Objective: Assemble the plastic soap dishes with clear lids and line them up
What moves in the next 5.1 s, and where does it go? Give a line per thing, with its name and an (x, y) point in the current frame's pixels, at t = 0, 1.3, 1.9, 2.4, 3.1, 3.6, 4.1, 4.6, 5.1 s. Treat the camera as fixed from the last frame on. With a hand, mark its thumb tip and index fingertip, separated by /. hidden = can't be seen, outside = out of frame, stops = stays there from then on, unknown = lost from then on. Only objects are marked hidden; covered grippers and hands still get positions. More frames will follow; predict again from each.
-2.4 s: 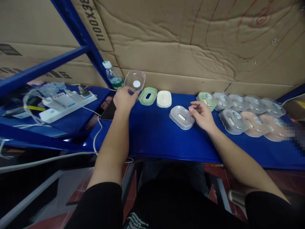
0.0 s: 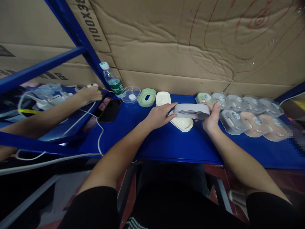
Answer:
gray soap dish body: (192, 111) (146, 95) stops
cream soap dish tray: (182, 123) (179, 119) (177, 114) (177, 114) (178, 113) (179, 113) (181, 107) (176, 101) (164, 99)
left hand: (175, 115)/(177, 103) (145, 103)/(142, 101) (146, 103)/(143, 102) (143, 101)/(143, 101) (146, 101)/(149, 98) (145, 102)/(147, 99) (156, 102)/(156, 96) (173, 112)/(171, 106) (165, 107)/(160, 101)
right hand: (216, 102)/(194, 102) (180, 136)/(178, 117) (180, 125)/(178, 120) (179, 125)/(179, 120) (180, 123)/(179, 119) (180, 123)/(180, 119) (181, 117)/(182, 115) (178, 118)/(180, 106) (185, 113)/(189, 101)

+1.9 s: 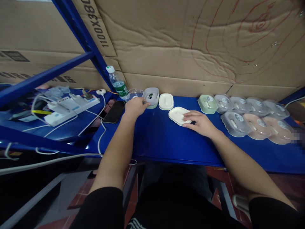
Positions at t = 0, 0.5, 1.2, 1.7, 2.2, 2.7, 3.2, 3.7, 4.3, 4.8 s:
cream soap dish tray: (180, 116) (180, 115) (181, 115) (181, 115) (183, 109) (178, 103) (167, 100) stops
clear soap dish lid: (208, 102) (208, 102) (208, 102) (208, 102) (208, 102) (208, 102) (208, 102) (202, 103) (195, 105) (192, 99)
green soap dish body: (208, 105) (208, 105) (208, 105) (208, 105) (208, 105) (208, 105) (208, 105) (202, 105) (195, 107) (192, 110)
left hand: (150, 104)/(146, 104) (147, 103)/(147, 102) (149, 102)/(152, 100) (148, 103)/(151, 100) (159, 104)/(159, 98) (175, 114)/(173, 107) (168, 108)/(163, 103) (165, 107)/(161, 105) (164, 108)/(162, 106) (168, 110)/(167, 99)
right hand: (182, 126)/(181, 122) (182, 126)/(182, 122) (182, 124)/(182, 120) (182, 124)/(182, 120) (184, 119)/(185, 116) (181, 120)/(182, 107) (188, 115)/(192, 103) (190, 115)/(194, 105) (190, 115)/(194, 103) (192, 111)/(194, 101)

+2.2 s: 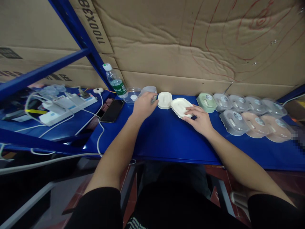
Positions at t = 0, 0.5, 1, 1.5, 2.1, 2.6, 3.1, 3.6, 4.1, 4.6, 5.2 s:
cream soap dish tray: (182, 107) (177, 101) (166, 99) stops
clear soap dish lid: (207, 101) (207, 101) (207, 101) (201, 101) (194, 103) (191, 97) (192, 109) (133, 93) (132, 94) (134, 94) (131, 93)
green soap dish body: (207, 103) (207, 103) (207, 103) (200, 104) (193, 106) (191, 108) (190, 109) (190, 108) (190, 108) (190, 107) (184, 106)
left hand: (157, 102)/(158, 97) (174, 113)/(172, 106) (167, 107)/(162, 101) (164, 106)/(160, 104) (163, 107)/(161, 104) (167, 108)/(166, 97) (180, 121)/(178, 114) (138, 94)/(132, 95) (134, 101)/(129, 97) (138, 90)/(131, 85) (179, 115)/(172, 96)
right hand: (183, 117)/(184, 115) (180, 118)/(181, 106) (187, 114)/(191, 101) (189, 113)/(193, 103) (189, 114)/(193, 102) (192, 110)/(193, 100) (211, 98)/(198, 102) (192, 108)/(195, 105) (189, 112)/(192, 107) (189, 112)/(192, 110) (191, 112)/(192, 111)

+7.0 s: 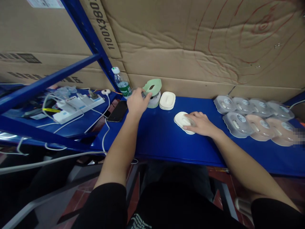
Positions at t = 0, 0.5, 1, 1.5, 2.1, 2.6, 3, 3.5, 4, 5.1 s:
green soap dish body: (152, 88) (153, 94) (152, 91) (153, 94) (152, 94) (151, 94) (151, 93) (151, 93) (154, 93) (152, 96)
cream soap dish tray: (185, 123) (183, 124) (179, 120) (181, 117) (180, 117) (182, 109) (176, 100) (167, 98) stops
clear soap dish lid: (238, 123) (238, 123) (238, 123) (238, 123) (238, 123) (238, 123) (238, 123) (238, 123) (238, 123) (188, 118)
gray soap dish body: (238, 126) (238, 126) (238, 126) (238, 126) (238, 126) (238, 126) (238, 126) (238, 126) (238, 126) (188, 124)
left hand: (149, 94)/(144, 93) (155, 102)/(146, 99) (153, 103)/(151, 97) (154, 104)/(148, 92) (155, 104)/(154, 102) (154, 103)/(153, 104) (152, 102)/(152, 103) (151, 102)/(152, 103) (158, 101)/(156, 98) (183, 127)/(184, 111)
right hand: (183, 127)/(184, 116) (186, 135)/(184, 121) (185, 130)/(183, 129) (184, 127)/(183, 126) (184, 126)/(183, 126) (184, 121)/(182, 120) (176, 111)/(175, 110) (169, 107)/(169, 103) (190, 106)/(192, 100) (186, 126)/(188, 112)

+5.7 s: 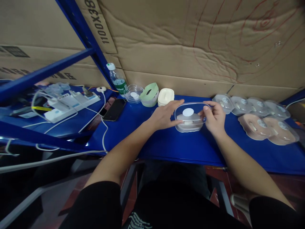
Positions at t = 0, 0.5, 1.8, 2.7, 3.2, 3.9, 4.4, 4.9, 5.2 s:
clear soap dish lid: (191, 115) (136, 67) (135, 91) stops
gray soap dish body: (189, 124) (189, 124) (187, 122) (186, 110) (187, 99) (149, 88) (150, 88) (150, 89) (150, 91)
left hand: (182, 121)/(182, 104) (143, 89)/(136, 84) (140, 90)/(134, 84) (172, 111)/(174, 104) (175, 111)/(173, 106) (152, 97)/(141, 92) (151, 98)/(143, 89) (151, 100)/(144, 91) (152, 101)/(142, 88)
right hand: (203, 107)/(201, 103) (201, 106)/(201, 104) (188, 134)/(185, 114) (195, 117)/(197, 105) (211, 100)/(203, 101) (197, 107)/(197, 108) (196, 108)/(195, 110) (194, 109)/(194, 111) (191, 119)/(191, 111)

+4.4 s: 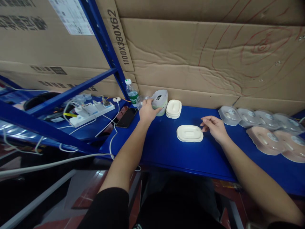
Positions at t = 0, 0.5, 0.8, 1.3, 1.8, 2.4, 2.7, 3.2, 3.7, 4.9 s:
cream soap dish tray: (190, 134) (190, 134) (190, 134) (189, 130) (197, 122) (176, 106) stops
clear soap dish lid: (230, 114) (230, 114) (230, 114) (230, 114) (230, 114) (228, 113) (218, 114) (204, 118) (205, 121) (148, 100)
gray soap dish body: (230, 117) (230, 117) (230, 117) (230, 117) (230, 117) (227, 115) (217, 116) (203, 120) (200, 122) (200, 121)
left hand: (160, 108)/(153, 100) (160, 110)/(154, 102) (161, 111)/(152, 100) (176, 116)/(174, 108) (187, 128)/(187, 124) (177, 115)/(175, 113) (176, 114)/(175, 112) (180, 122)/(181, 113) (188, 129)/(191, 124) (150, 98)/(146, 94)
right hand: (202, 119)/(202, 120) (200, 120)/(200, 121) (197, 129)/(197, 121) (194, 139)/(192, 126) (206, 120)/(204, 118) (219, 115)/(227, 109) (208, 120)/(214, 112) (201, 125)/(201, 117) (227, 113)/(215, 111) (199, 123)/(202, 115)

